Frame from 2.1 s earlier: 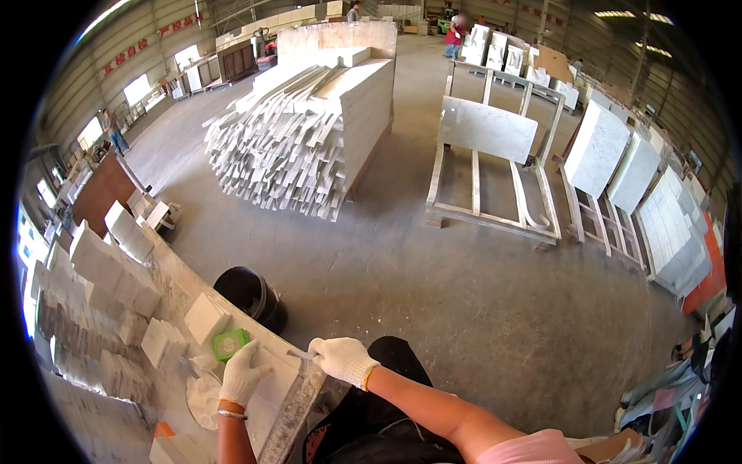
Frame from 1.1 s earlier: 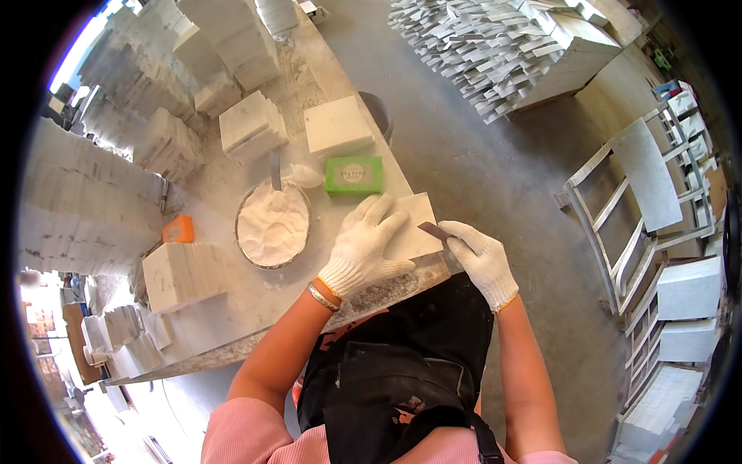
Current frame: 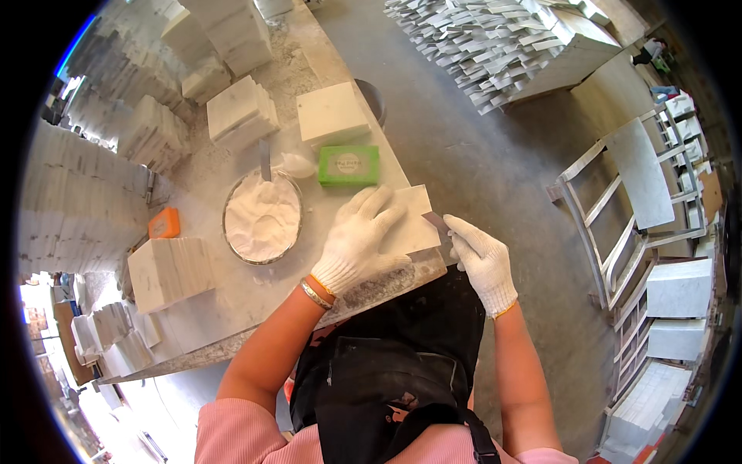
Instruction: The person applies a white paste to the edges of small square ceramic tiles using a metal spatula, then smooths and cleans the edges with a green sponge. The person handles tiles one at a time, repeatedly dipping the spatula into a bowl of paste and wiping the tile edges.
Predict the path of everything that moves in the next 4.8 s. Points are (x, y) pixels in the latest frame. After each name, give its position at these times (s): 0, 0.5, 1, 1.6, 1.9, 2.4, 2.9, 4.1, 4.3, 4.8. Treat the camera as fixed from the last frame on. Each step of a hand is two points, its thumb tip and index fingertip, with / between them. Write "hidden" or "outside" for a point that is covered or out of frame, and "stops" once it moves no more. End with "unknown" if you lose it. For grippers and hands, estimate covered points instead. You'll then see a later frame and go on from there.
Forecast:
small square white tile: (402, 222) (399, 223) (401, 223) (410, 239) (412, 250) (400, 233) (391, 218) (389, 227) stops
thin metal spatula blade: (438, 224) (420, 231) (404, 241) (427, 239) (466, 243) (447, 257) (445, 233) (425, 233) (425, 232) (420, 225)
left hand: (401, 259)/(399, 209) (400, 258)/(397, 208) (393, 255)/(384, 207) (414, 246)/(403, 197) (448, 245)/(442, 208) (412, 212)/(415, 216) (399, 249)/(382, 195) (398, 256)/(382, 213) stops
right hand: (453, 240)/(446, 221) (437, 246)/(432, 226) (413, 252)/(410, 230) (423, 274)/(443, 232) (458, 279)/(487, 241) (456, 289)/(474, 248) (458, 252)/(459, 251) (438, 251)/(438, 241) (436, 251)/(435, 241) (427, 247)/(429, 237)

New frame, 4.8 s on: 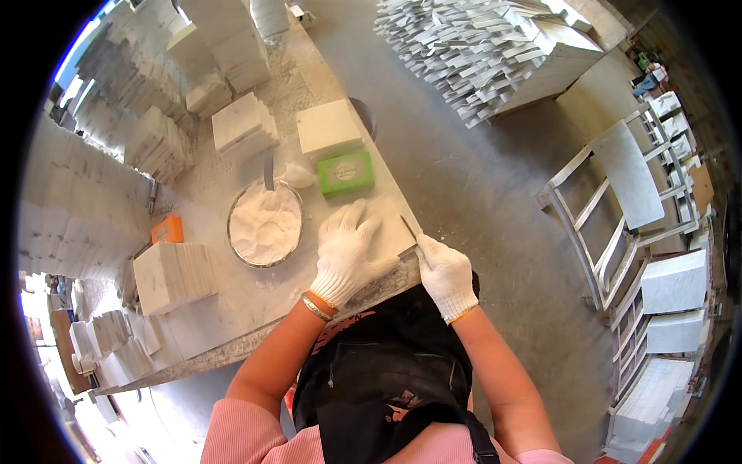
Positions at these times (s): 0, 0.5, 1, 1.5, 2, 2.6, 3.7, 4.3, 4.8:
small square white tile: (384, 233) (379, 229) (341, 236) (347, 229) (360, 229) (362, 231) (363, 231) (358, 231) (350, 234)
thin metal spatula blade: (410, 230) (413, 228) (402, 228) (418, 217) (394, 212) (372, 226) (373, 218) (368, 216) (344, 224)
left hand: (390, 257)/(375, 217) (382, 272)/(374, 214) (327, 244)/(333, 230) (339, 236)/(331, 206) (357, 234)/(348, 214) (359, 235)/(348, 219) (361, 234)/(349, 220) (355, 235)/(348, 222) (356, 242)/(350, 227)
right hand: (418, 250)/(419, 240) (422, 243)/(424, 229) (417, 245)/(415, 237) (435, 228)/(433, 222) (419, 214)/(405, 201) (396, 222)/(380, 214) (395, 226)/(385, 211) (387, 232)/(381, 212) (363, 243)/(358, 222)

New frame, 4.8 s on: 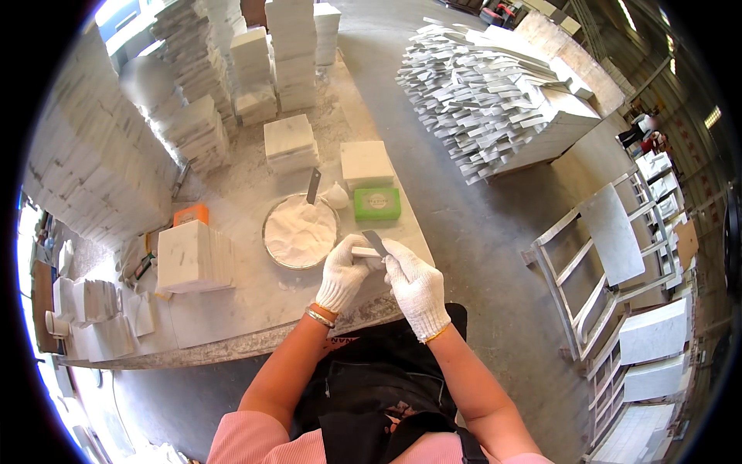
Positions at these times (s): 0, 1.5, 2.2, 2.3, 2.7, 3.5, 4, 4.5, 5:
small square white tile: (373, 255) (379, 259) (396, 262) (394, 261) (393, 262) (395, 260) (396, 261) (376, 259) (382, 259)
thin metal spatula blade: (376, 244) (440, 277) (429, 259) (419, 256) (421, 266) (399, 270) (397, 273) (416, 276) (447, 287)
left hand: (377, 263)/(375, 249) (388, 250)/(386, 224) (394, 294)/(391, 245) (394, 294)/(392, 246) (394, 291)/(392, 248) (394, 288)/(392, 248) (395, 287)/(393, 249) (388, 291)/(376, 247) (389, 282)/(379, 242)
right hand: (389, 262)/(388, 243) (440, 294)/(436, 279) (440, 266)/(434, 253) (429, 263)/(425, 250) (431, 276)/(424, 261) (408, 280)/(406, 266) (403, 284)/(402, 270) (418, 297)/(418, 268) (445, 308)/(451, 281)

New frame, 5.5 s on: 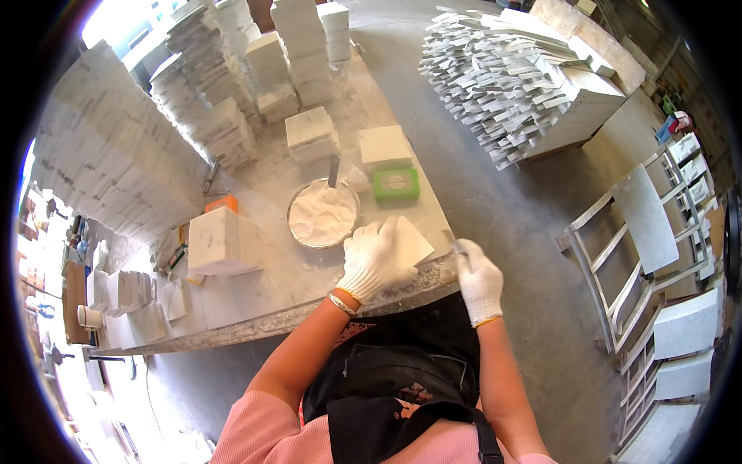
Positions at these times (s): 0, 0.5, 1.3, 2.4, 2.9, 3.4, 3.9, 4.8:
small square white tile: (402, 245) (412, 267) (398, 309) (387, 278) (428, 238) (424, 241) (442, 243) (439, 243)
thin metal spatula blade: (452, 241) (495, 242) (440, 253) (348, 220) stops
green sponge block: (395, 184) (395, 184) (395, 184) (417, 192) (485, 236) (478, 240) (464, 226) (469, 230)
left hand: (409, 271)/(391, 218) (417, 291)/(405, 247) (388, 307)/(403, 295) (386, 278)/(396, 268) (434, 231)/(426, 226) (423, 272)/(419, 225) (443, 267)/(445, 228) (452, 267)/(445, 228)
right hand: (461, 254)/(463, 241) (499, 257)/(495, 249) (450, 264)/(447, 258) (417, 206)/(427, 175) (497, 229)/(489, 221) (490, 234)/(483, 224) (461, 227)/(473, 207) (469, 222)/(473, 211)

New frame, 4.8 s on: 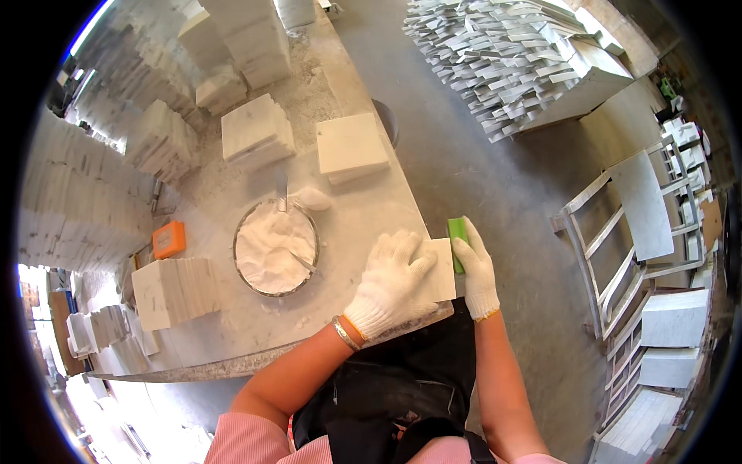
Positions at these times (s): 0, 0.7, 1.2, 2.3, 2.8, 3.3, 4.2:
green sponge block: (459, 245) (457, 243) (464, 246) (470, 269) (459, 270) (453, 253) (454, 253)
left hand: (437, 299)/(430, 254) (433, 300)/(429, 255) (436, 299)/(429, 256) (418, 298)/(423, 252) stops
right hand: (460, 240)/(465, 219) (456, 243)/(466, 218) (463, 243)/(470, 220) (474, 269)/(472, 238) (459, 275)/(463, 240) (450, 259)/(459, 227) (452, 259)/(459, 232)

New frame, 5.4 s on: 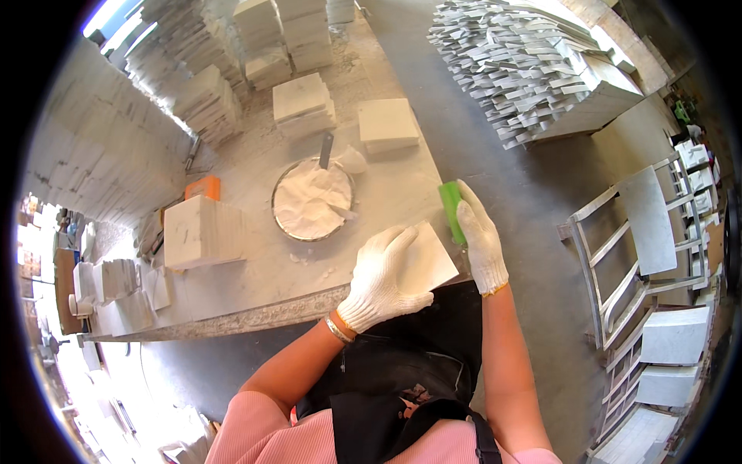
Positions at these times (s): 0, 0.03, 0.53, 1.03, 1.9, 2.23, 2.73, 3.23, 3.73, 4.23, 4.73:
small square white tile: (421, 260) (418, 264) (408, 282) (401, 329) (410, 323) (413, 325) (413, 326) (406, 320) (402, 316) (357, 290) (342, 285)
green sponge block: (453, 212) (440, 211) (395, 216) (395, 216) (395, 216) (395, 216) (395, 216) (395, 216) (395, 216) (395, 216) hidden
left hand: (422, 295)/(412, 231) (420, 299)/(407, 235) (418, 313)/(386, 251) (395, 338)/(393, 317) (383, 314)/(398, 305) (365, 294)/(404, 306) (380, 313)/(402, 307) (391, 333)/(398, 308) (385, 333)/(392, 304) (339, 306)/(352, 280) (321, 304)/(340, 282)
right hand: (463, 204)/(459, 187) (454, 205)/(451, 186) (414, 298)/(429, 253) (443, 291)/(436, 278) (455, 315)/(432, 307) (451, 320)/(438, 307) (447, 322)/(435, 307) (414, 323)/(414, 302) (409, 319)/(406, 300) (414, 252)/(417, 233) (348, 222)/(352, 205)

